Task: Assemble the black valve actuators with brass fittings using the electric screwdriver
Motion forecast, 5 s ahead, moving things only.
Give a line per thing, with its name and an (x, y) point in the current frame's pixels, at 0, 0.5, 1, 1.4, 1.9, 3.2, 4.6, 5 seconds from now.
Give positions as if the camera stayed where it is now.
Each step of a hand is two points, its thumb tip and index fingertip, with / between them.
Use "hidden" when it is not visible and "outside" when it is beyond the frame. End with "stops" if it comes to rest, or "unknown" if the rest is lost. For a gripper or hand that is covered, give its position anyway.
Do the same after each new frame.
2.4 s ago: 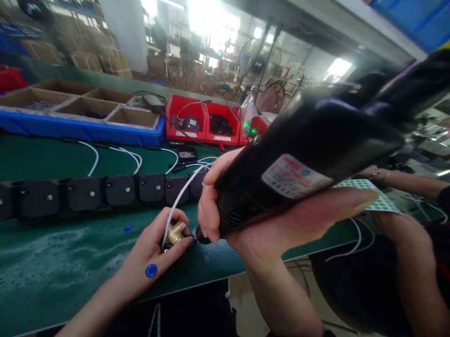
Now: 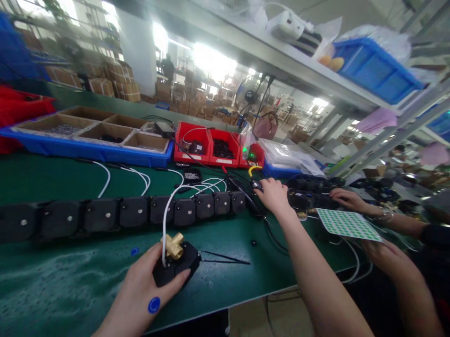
black electric screwdriver: (271, 190) (270, 199) stops
black actuator body with brass valve: (174, 260) (178, 246) (176, 253) (177, 254) (172, 254) (167, 250) (168, 255) (168, 254)
black actuator cover with label: (185, 271) (196, 246) (191, 251) (193, 252) (202, 249) (196, 247) (199, 244) (199, 244)
left hand: (184, 263)/(179, 246) (186, 256)/(180, 239) (180, 262)/(189, 231) (170, 264)/(191, 235) (177, 265)/(184, 239) (173, 260)/(171, 237) (170, 266)/(172, 240) (170, 264)/(173, 239)
right hand: (253, 186)/(257, 181) (184, 271)/(190, 234) (195, 260)/(184, 235) (198, 259)/(187, 243) (199, 262)/(193, 240) (196, 253)/(193, 254) (184, 241)/(172, 241) (180, 242)/(174, 246)

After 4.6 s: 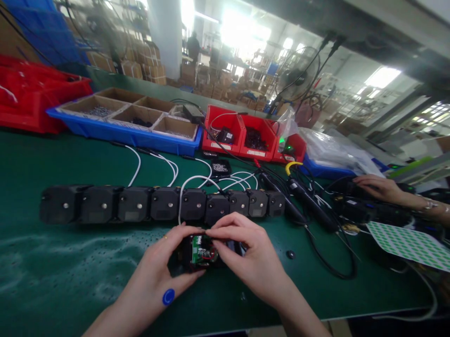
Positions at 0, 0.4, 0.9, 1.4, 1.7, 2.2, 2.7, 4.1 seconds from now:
black actuator body with brass valve: (196, 252) (196, 252) (196, 252) (182, 257) (183, 255) (181, 259) stops
left hand: (198, 264)/(200, 237) (198, 262)/(201, 236) (202, 266)/(203, 238) (186, 278)/(184, 238) (187, 273)/(187, 232) (188, 244)/(192, 238) (189, 239)/(193, 240) (186, 246)/(193, 242)
right hand: (214, 241)/(203, 241) (211, 242)/(205, 247) (205, 242)/(206, 251) (191, 283)/(194, 236) (189, 271)/(193, 237) (188, 277)/(189, 241) (188, 277)/(190, 243) (186, 279)/(192, 244)

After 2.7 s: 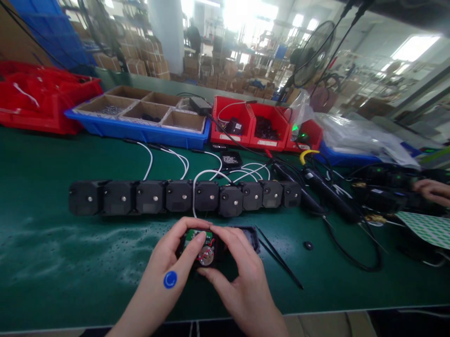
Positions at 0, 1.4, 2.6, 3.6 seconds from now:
left hand: (204, 229)/(207, 230) (202, 236)/(207, 232) (219, 254)/(216, 228) (216, 251)/(211, 228)
right hand: (205, 265)/(205, 233) (203, 267)/(207, 233) (222, 238)/(217, 232) (239, 246)/(234, 248)

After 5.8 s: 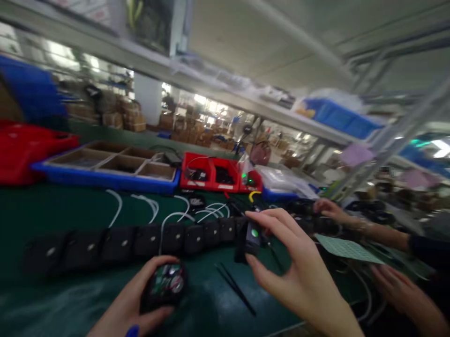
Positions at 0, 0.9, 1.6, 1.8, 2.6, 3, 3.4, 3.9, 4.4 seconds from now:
black actuator body with brass valve: hidden (163, 294) (155, 300) (156, 299) (156, 300) (157, 298) stops
black actuator cover with label: (248, 238) (214, 282) (165, 298) (166, 298) (170, 297) (170, 297) (171, 293) stops
right hand: (252, 252)/(245, 221) (210, 294)/(209, 265) (172, 310)/(164, 277) (174, 309)/(168, 273) (175, 307)/(168, 273) (179, 303)/(168, 275) (179, 302)/(172, 268) (180, 302)/(170, 272) (182, 302)/(172, 272)

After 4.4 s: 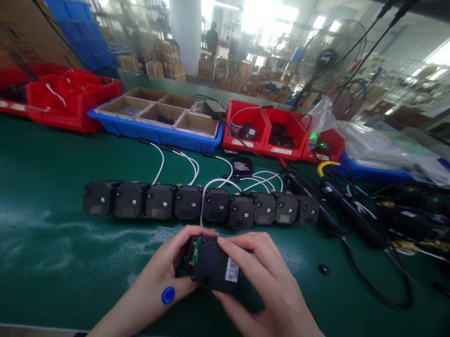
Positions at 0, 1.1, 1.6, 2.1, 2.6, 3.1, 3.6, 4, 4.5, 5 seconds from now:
black actuator body with brass valve: (200, 259) (202, 262) (203, 260) (202, 259) (203, 260) (201, 267) (199, 277) (200, 282) (198, 273) (200, 278)
black actuator cover with label: (217, 265) (215, 268) (215, 263) (213, 261) (207, 260) (204, 264) (202, 274) (203, 280) (200, 269) (201, 275)
left hand: (204, 281)/(211, 239) (204, 281)/(217, 242) (205, 279)/(215, 242) (203, 278)/(214, 240) (200, 277)/(204, 238) (194, 291)/(196, 244) (201, 289)/(187, 265) (203, 291)/(186, 269) (204, 288)/(186, 265) (204, 292)/(185, 268)
right hand: (226, 279)/(215, 249) (224, 281)/(214, 249) (227, 275)/(212, 243) (225, 275)/(209, 242) (212, 276)/(205, 242) (223, 274)/(211, 238) (204, 305)/(206, 240) (209, 312)/(206, 247) (204, 301)/(202, 235) (205, 308)/(203, 245)

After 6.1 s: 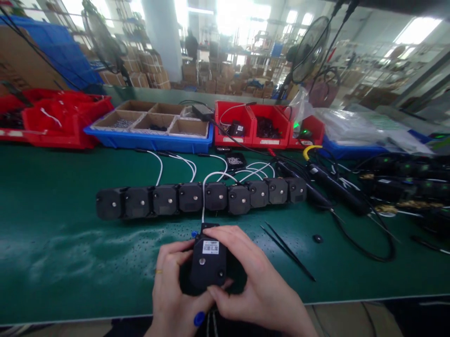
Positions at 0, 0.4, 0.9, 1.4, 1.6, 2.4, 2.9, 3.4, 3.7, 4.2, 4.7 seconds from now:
black actuator body with brass valve: (207, 265) (210, 263) (216, 254) (223, 249) (217, 247) (239, 246) (242, 255) (237, 258) (233, 262) stops
black actuator cover with label: (209, 263) (211, 261) (219, 250) (231, 261) (216, 267) (242, 265) (246, 277) (242, 279) (236, 286) stops
left hand: (215, 270)/(194, 259) (214, 268)/(196, 258) (210, 263)/(210, 234) (202, 264)/(213, 237) (200, 252)/(204, 236) (224, 261)/(243, 264) (204, 276)/(230, 269) (199, 255)/(210, 255) (196, 253)/(208, 254) (194, 242)/(198, 241) (198, 236)/(198, 237)
right hand: (221, 287)/(202, 237) (220, 284)/(205, 235) (221, 275)/(216, 228) (223, 276)/(228, 235) (222, 278)/(221, 258) (255, 267)/(250, 272) (253, 258)/(247, 236) (243, 258)/(236, 250) (252, 239)/(241, 237) (232, 233)/(218, 229) (237, 236)/(222, 228)

